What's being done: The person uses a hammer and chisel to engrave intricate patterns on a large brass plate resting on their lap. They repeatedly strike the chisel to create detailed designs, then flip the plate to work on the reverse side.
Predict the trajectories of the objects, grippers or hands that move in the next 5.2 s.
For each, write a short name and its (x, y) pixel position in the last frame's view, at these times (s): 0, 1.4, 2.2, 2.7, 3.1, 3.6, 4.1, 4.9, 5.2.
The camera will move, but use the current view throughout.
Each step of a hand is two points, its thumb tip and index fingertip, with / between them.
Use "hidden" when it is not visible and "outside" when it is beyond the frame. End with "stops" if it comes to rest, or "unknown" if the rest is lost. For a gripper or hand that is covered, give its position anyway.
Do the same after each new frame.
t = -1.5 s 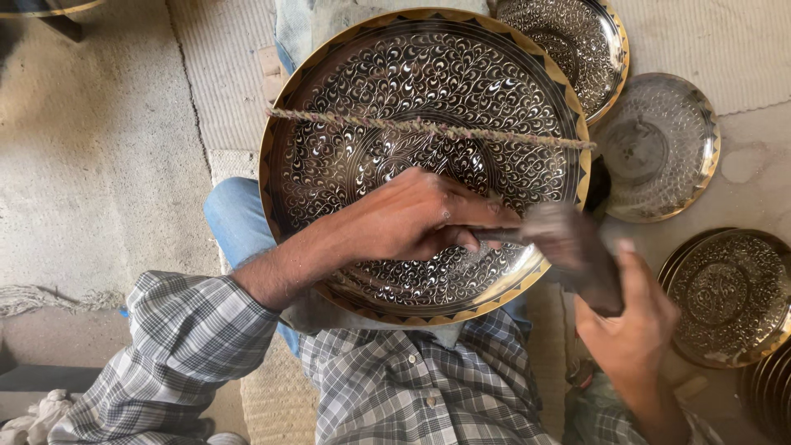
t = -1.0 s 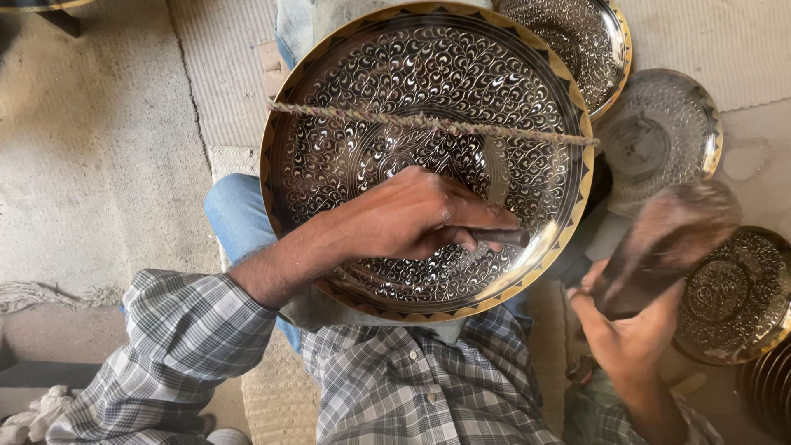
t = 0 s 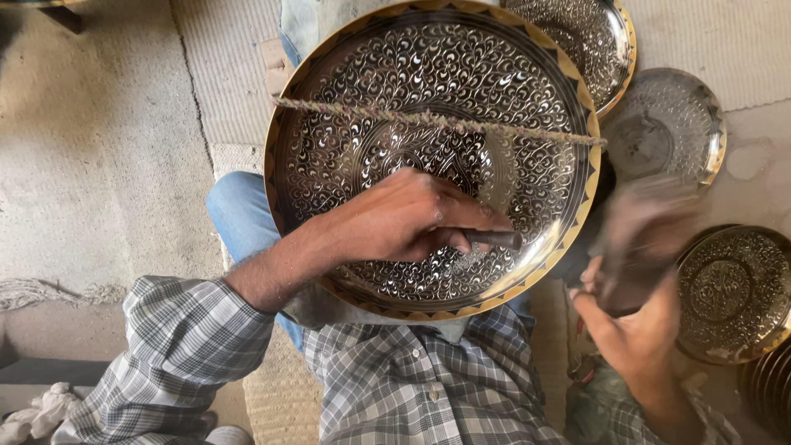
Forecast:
wooden mallet: (645, 245) (633, 266) (626, 233) (640, 221) (656, 208) (577, 213) (648, 178) (626, 164) (554, 193)
metal chisel: (489, 237) (498, 191) (507, 208) (501, 210) (497, 206) (485, 201) (482, 199) (473, 192) (461, 197)
left hand: (457, 232)/(506, 225) (482, 209)/(515, 166) (482, 215)/(532, 186) (475, 215)/(521, 188) (479, 218)/(513, 188) (461, 206)/(503, 182) (443, 207)/(491, 179) (439, 207)/(476, 171) (436, 207)/(473, 170)
right hand: (582, 287)/(626, 234) (532, 288)/(555, 263) (598, 278)/(642, 232) (600, 271)/(669, 202) (602, 263)/(666, 199) (602, 255)/(653, 185) (599, 249)/(648, 171) (595, 235)/(628, 156) (599, 233)/(614, 161)

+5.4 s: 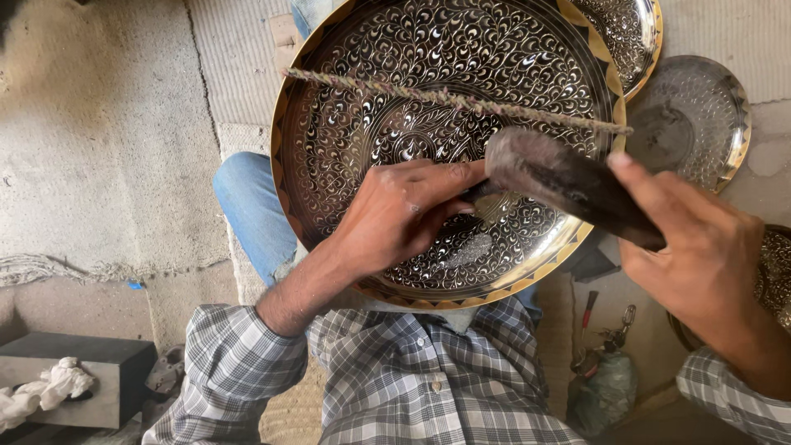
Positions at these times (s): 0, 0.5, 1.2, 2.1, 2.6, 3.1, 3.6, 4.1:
wooden mallet: (572, 185) (622, 149) (548, 180) (763, 239) hidden hidden hidden hidden
metal chisel: (476, 190) (474, 185) (445, 194) (265, 227) (227, 243) (250, 211) (252, 175) (259, 301)
braided rope: (454, 100) (454, 100) (454, 100) (454, 100) (454, 100) (454, 100) (470, 184) hidden
left hand: (456, 203)/(486, 169) (447, 198)/(472, 164) (439, 204)/(452, 169) (302, 219)/(256, 206) (241, 242)/(227, 227) (265, 207)/(260, 190) (280, 176)/(264, 130) (268, 310)/(277, 294)
right hand: (622, 230)/(646, 150) (622, 218)/(652, 132) (631, 202)/(611, 122) (677, 227)/(711, 238) (539, 288)/(560, 269) (565, 179)/(575, 159) (654, 114)/(643, 93) (581, 359)/(561, 324)

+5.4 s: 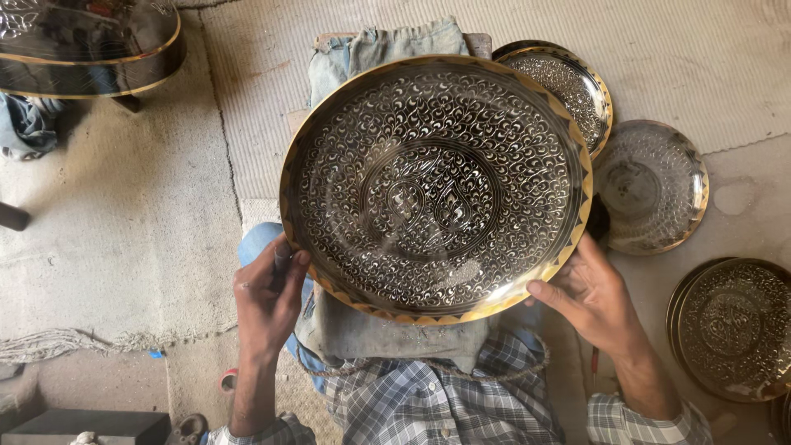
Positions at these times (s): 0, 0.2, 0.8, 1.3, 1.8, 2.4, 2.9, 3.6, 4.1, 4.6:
floral engraved brass plate: (435, 189) (438, 174) (452, 178) (495, 247) (573, 134) (624, 174) (582, 108) (576, 92) stops
metal chisel: (281, 262) (276, 257) (268, 216) (276, 207) (286, 195) (315, 197) (325, 172) (259, 204) (280, 213) (283, 213)
dark grey wiping cloth: (573, 281) (573, 281) (573, 281) (573, 281) (573, 281) (573, 281) (573, 281) (573, 281) (598, 279) (603, 287)
left hand: (304, 255)/(300, 230) (301, 243)/(293, 223) (290, 202)/(290, 227) (260, 211)/(268, 182) (310, 164)/(304, 146) (367, 226)/(302, 152) (382, 213)/(314, 145) (288, 210)/(262, 195) (294, 213)/(281, 205) (296, 212)/(285, 204)
right hand: (533, 286)/(546, 222) (539, 272)/(554, 212) (563, 220)/(597, 193) (603, 227)/(690, 200) (609, 218)/(703, 171) (620, 290)/(626, 263) (582, 186)/(594, 166) (603, 191)/(627, 180) (601, 292)/(604, 270) (660, 229)/(643, 224)

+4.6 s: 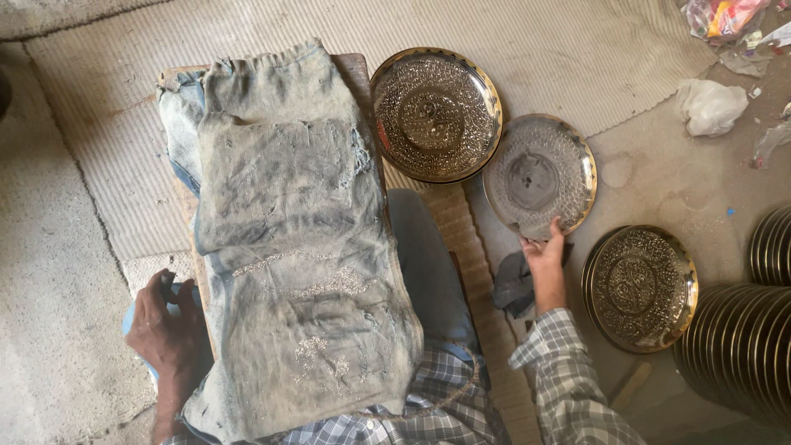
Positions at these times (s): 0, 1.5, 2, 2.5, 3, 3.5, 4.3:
scale-patterned brass plate: (539, 177) (581, 175) (693, 230) (404, 296) (327, 281) (339, 286) (422, 312)
dark grey wiping cloth: (519, 279) (519, 279) (519, 279) (519, 279) (519, 279) (554, 265) (456, 239)
left hand: (185, 283)/(169, 278) (176, 291)/(162, 290) (125, 356)/(134, 348) (248, 395)/(286, 319) (256, 402)/(287, 342) (293, 390)/(314, 338) (320, 440)/(342, 329)
right hand: (561, 208)/(548, 204) (577, 199)/(598, 169) (697, 285)/(700, 249) (534, 271)/(505, 243) (514, 248)/(517, 224) (551, 263)/(576, 242) (359, 369)/(367, 351)

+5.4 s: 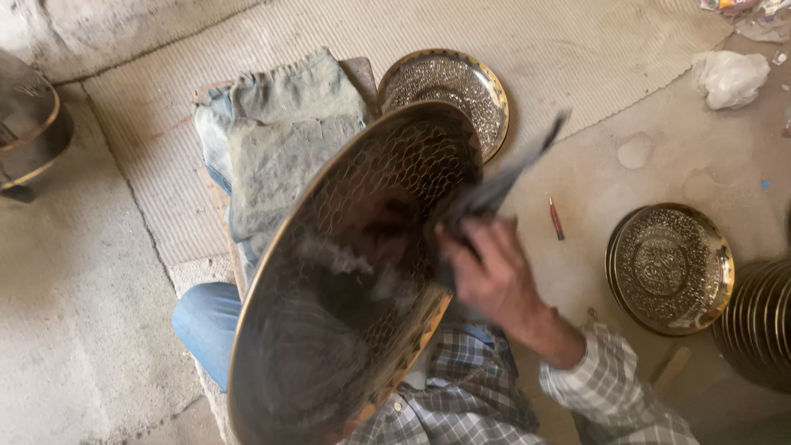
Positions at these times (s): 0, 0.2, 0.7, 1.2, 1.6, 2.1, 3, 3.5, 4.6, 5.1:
scale-patterned brass plate: (355, 274) (346, 264) (388, 284) (335, 257) (345, 230) (345, 233) (355, 224) stops
metal chisel: hidden hidden hidden hidden hidden hidden (127, 259) (191, 207) (341, 291) (361, 297)
braided rope: (426, 385) (426, 385) (426, 385) (426, 385) (426, 385) (405, 383) (345, 202) (350, 164) (327, 175) (327, 175)
dark grey wiping cloth: (488, 198) (418, 302) (516, 157) (503, 197) (530, 219) (504, 227) stops
left hand: (292, 357)/(314, 312) (294, 350)/(318, 304) (289, 335)/(319, 286) (217, 323)/(262, 276) (173, 251)/(232, 234) (193, 270)/(192, 254) (156, 241)/(151, 253) (213, 200)/(211, 199) (322, 294)/(357, 284) (369, 353)/(387, 346)
right hand: (452, 255)/(442, 237) (381, 400)/(374, 370) (475, 186)/(471, 172) (500, 266)/(470, 252) (541, 236)/(536, 211) (480, 386)/(453, 370) (521, 156)/(518, 144) (468, 193)/(462, 190) (482, 279)/(484, 252) (500, 279)/(504, 249)

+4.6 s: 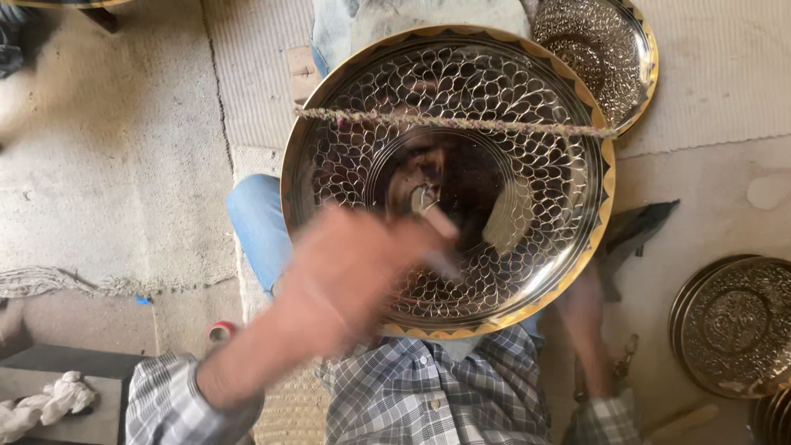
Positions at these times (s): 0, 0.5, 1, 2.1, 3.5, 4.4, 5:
wooden mallet: hidden (565, 328) (667, 302) (556, 342) (545, 320) (542, 320) (618, 359)
metal chisel: (435, 257) (449, 269) (461, 278) (483, 309) (482, 297) (478, 299) (483, 262)
left hand: (412, 252)/(455, 256) (467, 349)/(500, 356) (455, 295)/(490, 276) (456, 313)/(506, 310) (460, 298)/(509, 285) (451, 300)/(512, 289) (468, 275)/(504, 254)
right hand: (548, 276)/(561, 250) (566, 284)/(584, 254) (574, 379)/(615, 339) (542, 375)/(581, 351) (556, 360)/(593, 314) (562, 355)/(602, 313) (556, 351)/(587, 329)

